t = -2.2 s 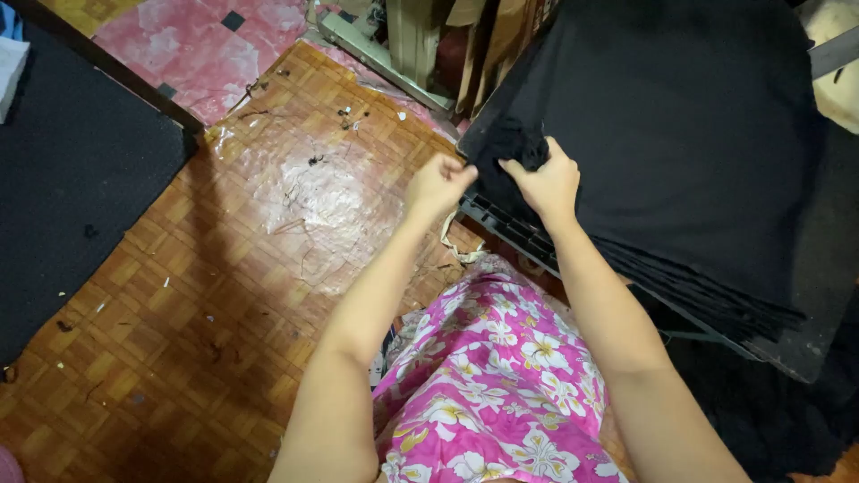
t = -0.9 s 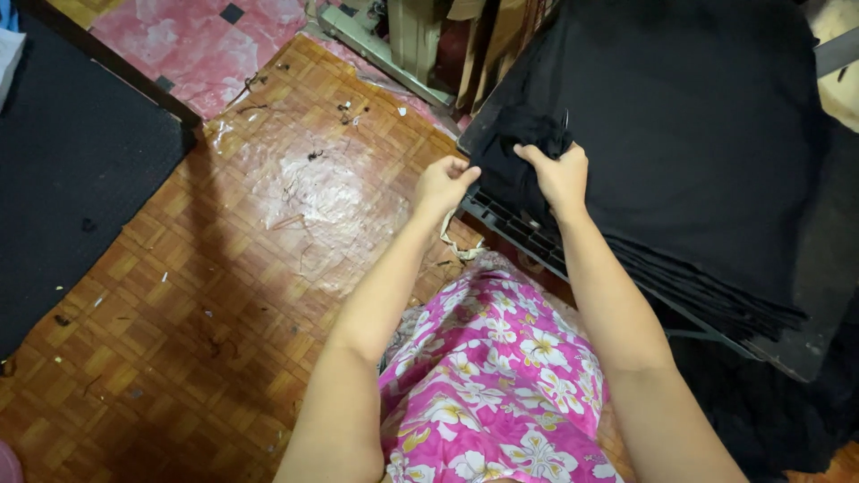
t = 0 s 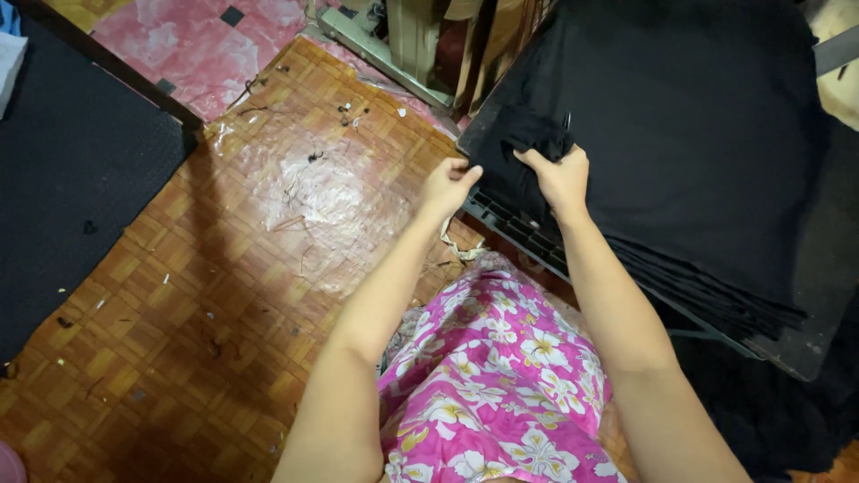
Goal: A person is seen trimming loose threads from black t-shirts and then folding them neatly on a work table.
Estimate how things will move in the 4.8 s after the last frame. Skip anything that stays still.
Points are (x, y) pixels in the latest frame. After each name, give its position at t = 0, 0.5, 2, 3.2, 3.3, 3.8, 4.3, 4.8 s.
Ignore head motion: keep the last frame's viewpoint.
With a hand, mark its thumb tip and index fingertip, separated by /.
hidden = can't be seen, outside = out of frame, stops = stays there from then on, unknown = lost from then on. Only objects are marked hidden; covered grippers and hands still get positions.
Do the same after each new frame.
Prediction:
orange-handled thread snips: (568, 129) hidden (497, 193) (481, 225) (472, 224) (471, 206) (476, 240) (549, 285)
left hand: (483, 169)/(468, 166) (470, 168)/(456, 158) (440, 124)/(451, 153) (460, 167)/(453, 171) (460, 167)/(453, 170) (458, 167)/(452, 171) (424, 199)/(407, 157) (389, 227)/(381, 223)
right hand: (512, 147)/(532, 143) (506, 153)/(529, 143) (476, 213)/(478, 179) (485, 187)/(454, 206) (475, 195)/(449, 212) (474, 182)/(457, 194) (470, 212)/(460, 231) (542, 288)/(536, 293)

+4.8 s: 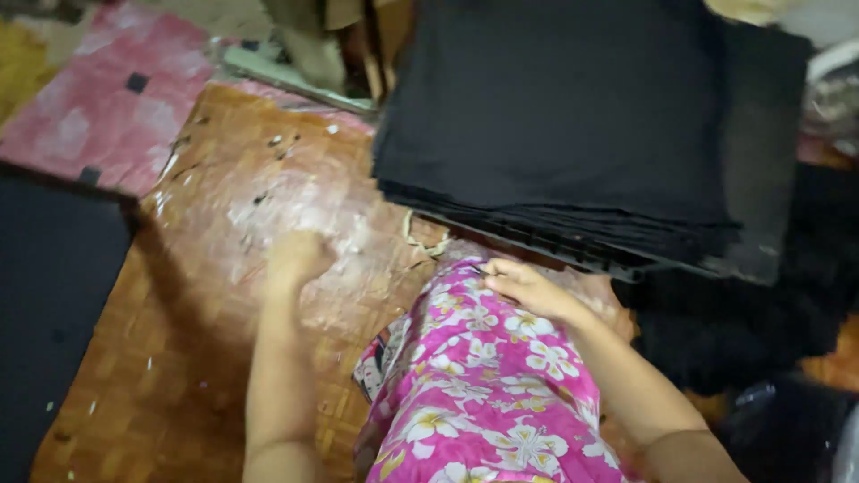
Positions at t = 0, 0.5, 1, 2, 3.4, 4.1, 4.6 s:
stack of black t-shirts: (564, 107) (570, 92) (572, 80) (577, 69) (571, 113) (689, 28) outside
orange-handled thread snips: (486, 272) (671, 219) (730, 132) hidden (736, 148) stops
left hand: (329, 256)/(322, 254) (438, 157)/(415, 160) (490, 38)/outside outside/(443, 3) (428, 143)/(409, 158) outside outside
right hand: (485, 275)/(483, 280) (680, 223)/(689, 224) (748, 130)/(744, 128) (709, 49)/(694, 70) (726, 187)/(712, 181) outside (826, 54)/outside

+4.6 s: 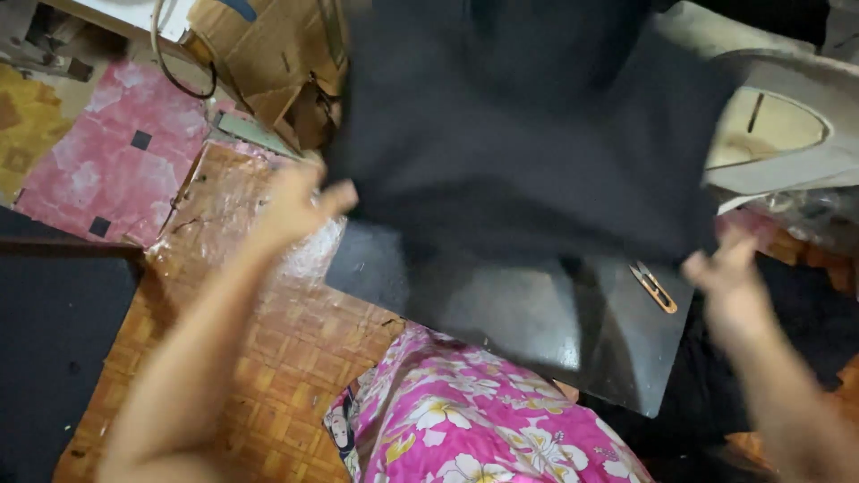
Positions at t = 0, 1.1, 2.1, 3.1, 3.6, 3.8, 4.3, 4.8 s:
stack of black t-shirts: (530, 134) (489, 236) (493, 222) (492, 210) (488, 221) (485, 222) (485, 227) (493, 241)
left hand: (353, 188)/(328, 196) (415, 177)/(409, 151) (488, 189)/(477, 138) (493, 107)/(471, 121) (486, 114)/(472, 123) (483, 115)/(469, 124) (484, 113)/(471, 121) (502, 127)/(488, 137)
right hand: (691, 257)/(739, 225) (574, 189)/(584, 171) (518, 192)/(534, 155) (509, 124)/(524, 140) (511, 130)/(523, 148) (508, 131)/(522, 150) (504, 130)/(525, 149) (522, 159)/(541, 178)

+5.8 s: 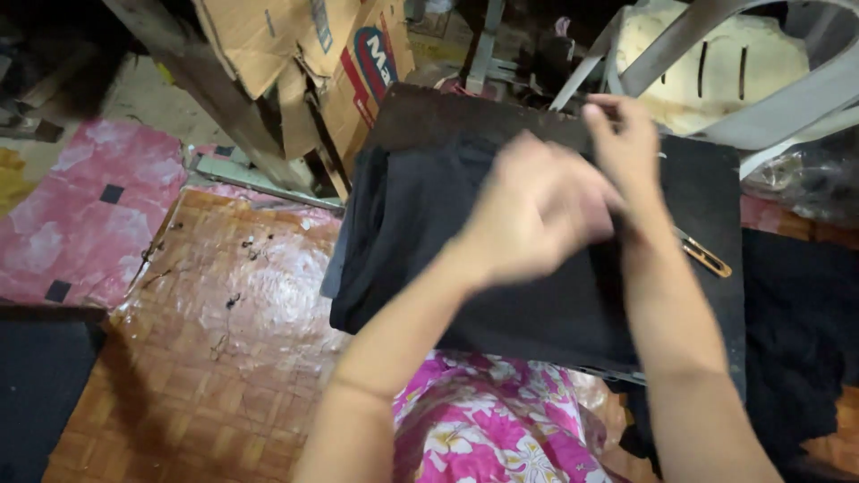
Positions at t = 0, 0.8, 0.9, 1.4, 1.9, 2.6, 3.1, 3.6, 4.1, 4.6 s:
orange-handled thread snips: (702, 254) (700, 240) (703, 241) (699, 247) (764, 220) (641, 188) (639, 191) (640, 189) (640, 191) (630, 185)
left hand: (615, 216)/(616, 204) outside outside (620, 211)/(614, 191) (590, 129)/(596, 125) (580, 165)/(577, 161) (568, 140)/(566, 145) (599, 138)/(595, 143) (475, 47)/(489, 35) (357, 132)/(359, 133)
right hand: (592, 109)/(591, 98) (692, 253)/(703, 244) (695, 252)/(702, 246) (693, 250)/(701, 246) (786, 197)/(776, 192) (646, 163)/(622, 161) (641, 165)/(621, 164) (644, 165)/(623, 163) (638, 164)/(626, 166) (627, 163)/(617, 165)

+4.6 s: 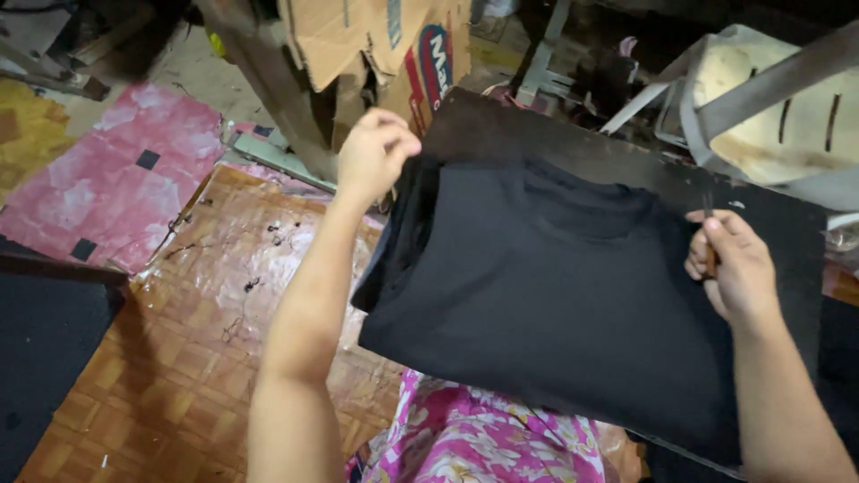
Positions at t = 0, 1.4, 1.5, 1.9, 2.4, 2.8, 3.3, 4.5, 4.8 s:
orange-handled thread snips: (709, 244) (436, 164) (436, 164) (467, 156) (507, 146) (521, 177) (479, 200) (413, 239) (419, 252)
left hand: (412, 144)/(414, 145) (423, 178)/(419, 180) (423, 176)/(419, 179) (405, 167)/(404, 172) (333, 214)/(335, 227) (385, 257)/(384, 260) (396, 260)/(394, 262) (367, 248)/(372, 241) (375, 262)/(371, 264)
right hand: (708, 219)/(695, 219) (430, 165)/(448, 154) (432, 168)/(449, 154) (432, 154)/(441, 158) (497, 158)/(498, 152) (514, 188)/(512, 181) (474, 215)/(472, 203) (420, 241)/(424, 237) (426, 253)/(428, 251)

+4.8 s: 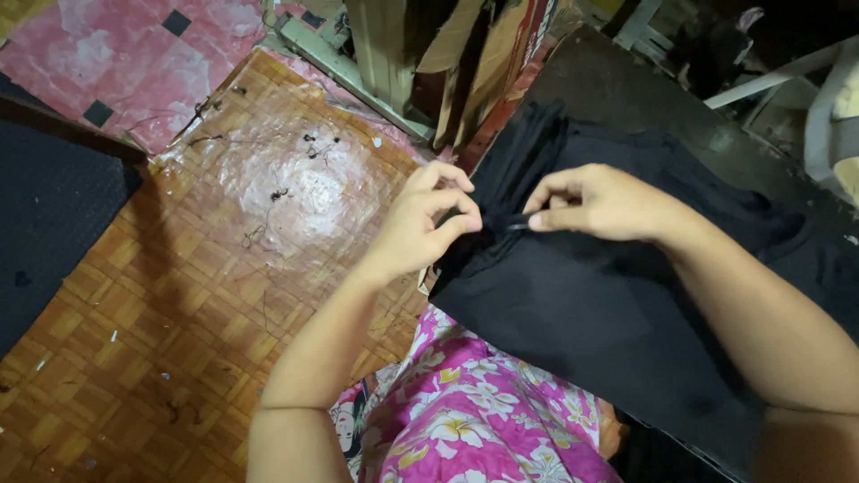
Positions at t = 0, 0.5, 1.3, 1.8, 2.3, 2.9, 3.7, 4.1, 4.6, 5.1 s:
orange-handled thread snips: (526, 219) (546, 187) (513, 225) (489, 239) (481, 243) (545, 197) (485, 233) (497, 206) (829, 131) (707, 250)
left hand: (481, 220)/(475, 221) (465, 241)/(478, 221) (460, 235)/(454, 237) (462, 235)/(455, 238) (460, 232)/(452, 236) (433, 200)/(426, 205) (463, 219)/(454, 223) (456, 221)/(451, 204) (442, 194)/(465, 161) (611, 185)/(590, 191)
right hand: (538, 223)/(535, 219) (551, 196)/(540, 185) (519, 231)/(519, 224) (493, 238)/(502, 233) (485, 237)/(493, 242) (549, 201)/(542, 194) (487, 231)/(493, 225) (501, 200)/(499, 194) (791, 135)/(792, 157) (683, 219)/(696, 241)

